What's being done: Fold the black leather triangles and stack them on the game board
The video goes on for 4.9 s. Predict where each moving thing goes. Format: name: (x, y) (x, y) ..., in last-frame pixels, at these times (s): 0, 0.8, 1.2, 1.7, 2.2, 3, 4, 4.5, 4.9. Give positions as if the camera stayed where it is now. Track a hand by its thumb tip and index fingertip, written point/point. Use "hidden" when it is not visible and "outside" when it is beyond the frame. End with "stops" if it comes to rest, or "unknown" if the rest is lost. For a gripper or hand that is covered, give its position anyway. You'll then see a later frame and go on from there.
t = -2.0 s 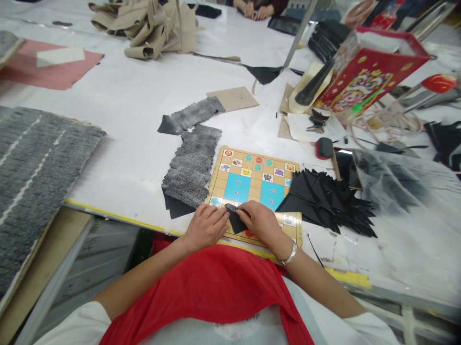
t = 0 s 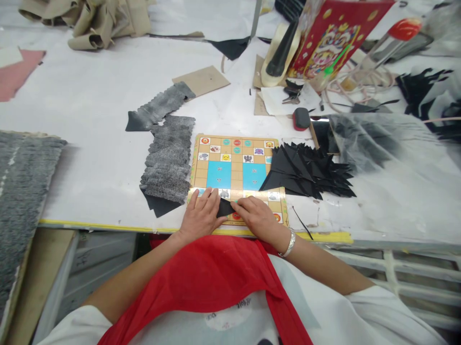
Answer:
black leather triangle: (224, 207) (224, 205) (224, 205) (224, 206) (225, 205) (226, 210) (153, 200) (160, 201) (160, 201)
black leather triangle: hidden hidden hidden hidden hidden hidden hidden (200, 181) (212, 209)
left hand: (226, 218)/(224, 197) (238, 232)/(234, 203) (238, 235)/(237, 204) (238, 235)/(237, 205) (238, 234)/(236, 203) (230, 230)/(222, 201) (144, 219)/(149, 211) (156, 209)/(148, 197) (205, 215)/(209, 206)
right hand: (238, 213)/(231, 205) (244, 216)/(238, 208) (254, 211)/(246, 203) (251, 213)/(243, 205) (250, 220)/(241, 209) (242, 209)/(239, 206) (156, 200)/(162, 203) (209, 186)/(209, 184) (213, 200)/(217, 197)

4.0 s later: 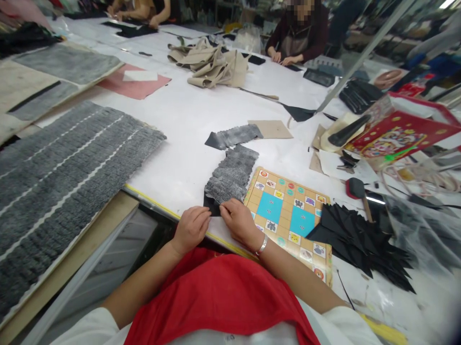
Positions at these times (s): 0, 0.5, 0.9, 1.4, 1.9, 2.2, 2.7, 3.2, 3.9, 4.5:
black leather triangle: hidden (271, 209) (261, 237) (259, 234) (257, 237) (257, 236) (260, 238) stops
left hand: (207, 219)/(212, 214) (217, 215)/(214, 202) (255, 240)/(259, 233) (257, 240)/(257, 230) (255, 236)/(257, 222) (255, 237)/(253, 221) (260, 239)/(263, 225) (264, 250)/(267, 231) (273, 262)/(276, 239) (271, 265)/(275, 240)
right hand: (221, 208)/(221, 212) (282, 217)/(278, 215) (267, 228)/(269, 228) (265, 230)/(262, 228) (262, 235)/(259, 227) (261, 237)/(258, 227) (268, 239)/(262, 230) (281, 252)/(274, 241) (281, 256)/(274, 245) (285, 257)/(279, 248)

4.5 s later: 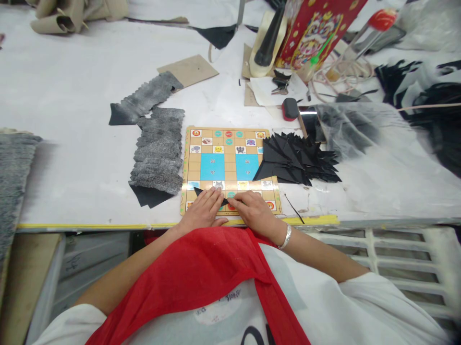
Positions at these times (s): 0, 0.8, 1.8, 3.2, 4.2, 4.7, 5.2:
black leather triangle: (213, 199) (212, 198) (153, 192) stops
black leather triangle: hidden hidden (269, 165) (208, 193) stops
right hand: (234, 208)/(228, 202) (233, 214)/(227, 202) (275, 158)/(270, 153) (222, 201)/(221, 190) (217, 188)/(215, 182) (208, 186)/(213, 185) (210, 188)/(209, 188)

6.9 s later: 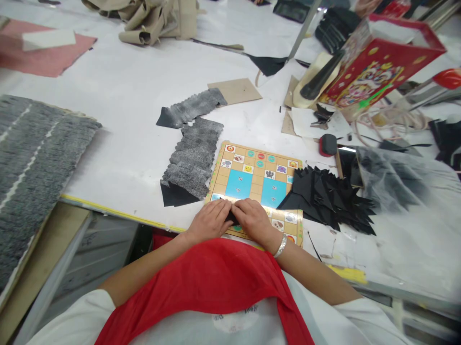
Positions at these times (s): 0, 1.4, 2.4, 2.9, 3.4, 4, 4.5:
black leather triangle: (231, 215) (235, 218) (234, 216) (234, 217) (235, 218) (234, 217) (239, 223)
left hand: (231, 221)/(232, 202) (239, 236)/(238, 211) (240, 241)/(245, 217) (240, 242)/(245, 218) (241, 236)/(238, 207) (243, 248)/(249, 222) (237, 241)/(242, 218)
right hand: (233, 214)/(230, 208) (248, 231)/(244, 223) (252, 235)/(249, 230) (255, 233)/(249, 223) (252, 238)/(248, 225) (258, 230)/(255, 227) (259, 223)/(260, 224)

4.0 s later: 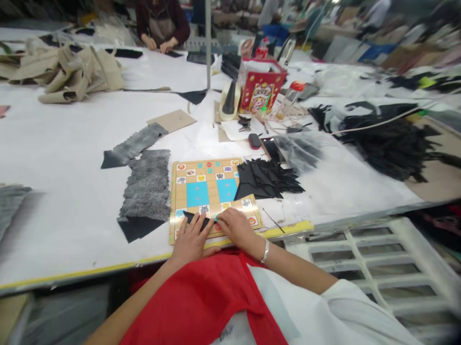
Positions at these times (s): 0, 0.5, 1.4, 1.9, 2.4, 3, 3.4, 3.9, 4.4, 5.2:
black leather triangle: (199, 221) (204, 224) (134, 227) (140, 222) stops
left hand: (216, 245)/(212, 220) (208, 240)/(203, 218) (123, 251)/(128, 242) (132, 233)/(123, 223) (134, 233)/(131, 222) (190, 227)/(189, 216) (190, 226)/(189, 216) (193, 227)/(187, 209) (194, 227)/(186, 210) (193, 222)/(189, 206)
right hand: (220, 222)/(218, 221) (220, 216)/(221, 217) (141, 238)/(143, 237) (144, 215)/(147, 220) (198, 221)/(198, 222) (192, 214)/(197, 210) (195, 214)/(195, 214) (197, 217)/(193, 215) (197, 217)/(193, 214) (203, 217)/(196, 214)

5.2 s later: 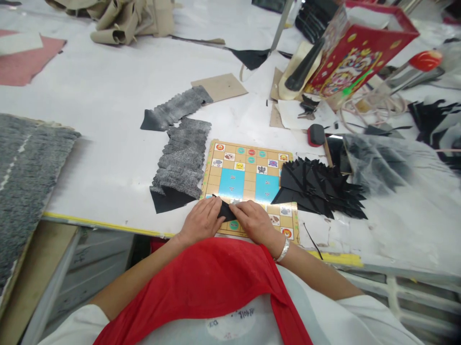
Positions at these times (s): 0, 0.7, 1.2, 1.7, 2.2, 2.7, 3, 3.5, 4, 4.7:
black leather triangle: (226, 211) (230, 211) (228, 211) (229, 211) (229, 211) (229, 213) (232, 210) (234, 215) (237, 217) (170, 200)
left hand: (223, 216)/(225, 198) (234, 231)/(229, 202) (238, 236)/(239, 209) (237, 236)/(241, 211) (237, 238)/(243, 212) (233, 232)/(228, 202) (241, 238)/(240, 211) (245, 240)/(249, 217) (236, 225)/(231, 202) (160, 218)/(165, 209)
right hand: (235, 213)/(228, 207) (243, 221)/(238, 212) (248, 226)/(242, 215) (254, 223)/(246, 214) (255, 223)/(247, 213) (251, 231)/(244, 219) (250, 232)/(245, 221) (257, 224)/(254, 221) (252, 219)/(255, 219) (190, 210)/(190, 206)

